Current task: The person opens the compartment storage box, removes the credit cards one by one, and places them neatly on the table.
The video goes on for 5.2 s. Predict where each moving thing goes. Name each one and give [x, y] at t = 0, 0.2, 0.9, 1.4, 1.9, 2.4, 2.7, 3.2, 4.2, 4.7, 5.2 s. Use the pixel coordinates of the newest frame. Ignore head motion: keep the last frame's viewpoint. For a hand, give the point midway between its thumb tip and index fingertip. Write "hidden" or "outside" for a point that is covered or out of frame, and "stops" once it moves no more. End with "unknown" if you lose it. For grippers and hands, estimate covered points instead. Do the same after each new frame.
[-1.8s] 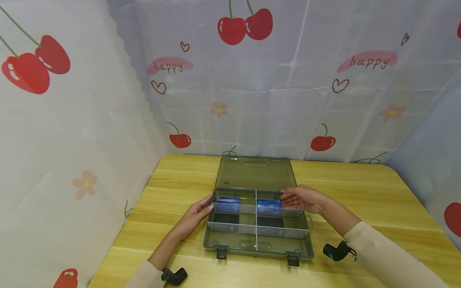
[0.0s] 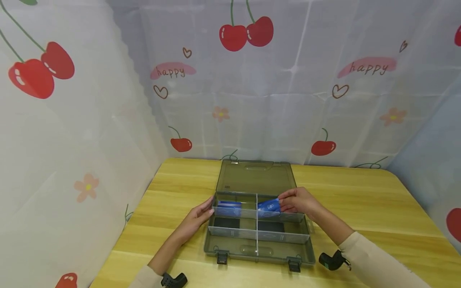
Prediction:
blue VIP card: [270, 208] [270, 208] [270, 208] [271, 201] [279, 192] [289, 187] [293, 185] [299, 184] [309, 181] [312, 181] [315, 182]
right hand: [281, 200] [280, 201] [278, 205] [283, 197] [292, 190] [304, 186] [308, 184] [314, 183] [324, 181] [325, 181] [328, 183]

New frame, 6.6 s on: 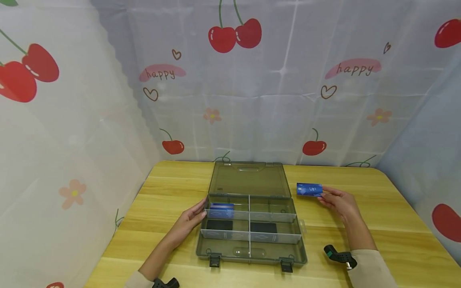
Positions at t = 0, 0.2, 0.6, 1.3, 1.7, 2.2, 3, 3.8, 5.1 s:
right hand: [323, 190] [323, 191] [322, 192] [322, 193] [325, 193] [325, 191] [328, 191] [330, 192] [325, 179]

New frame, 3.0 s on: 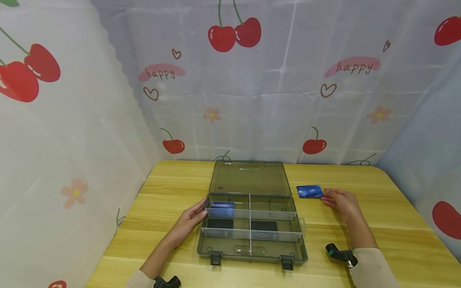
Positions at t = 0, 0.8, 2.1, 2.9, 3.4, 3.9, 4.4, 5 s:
right hand: [328, 189] [330, 190] [325, 177] [314, 176] [302, 178] [296, 191] [291, 207] [288, 216]

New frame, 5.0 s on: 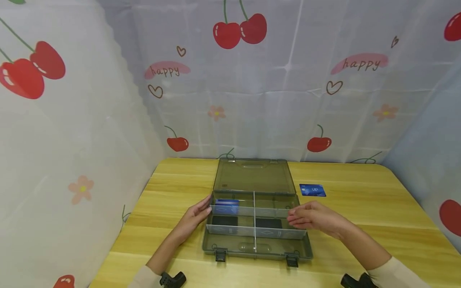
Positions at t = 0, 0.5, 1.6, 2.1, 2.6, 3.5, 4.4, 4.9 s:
right hand: [293, 214] [290, 217] [285, 218] [285, 216] [284, 216] stops

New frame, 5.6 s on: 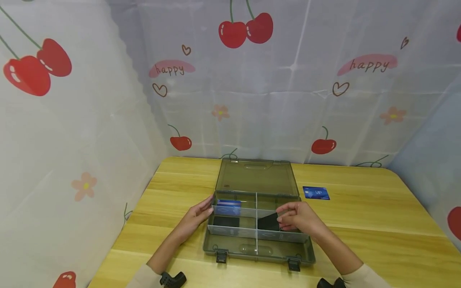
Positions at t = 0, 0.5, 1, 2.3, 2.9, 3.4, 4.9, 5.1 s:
black card: [270, 224] [270, 223] [270, 221] [301, 184] [312, 180] [317, 178] [333, 179] [334, 180]
right hand: [278, 216] [276, 215] [279, 212] [316, 181] [327, 175] [333, 175] [347, 178] [348, 180]

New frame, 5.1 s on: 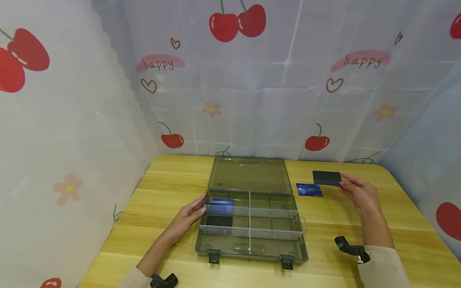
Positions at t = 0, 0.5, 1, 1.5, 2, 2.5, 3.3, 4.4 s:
black card: [327, 178] [329, 180] [333, 181] [336, 187] [336, 190] stops
right hand: [341, 177] [344, 178] [348, 181] [350, 187] [349, 191] [348, 192] [353, 190] [354, 189]

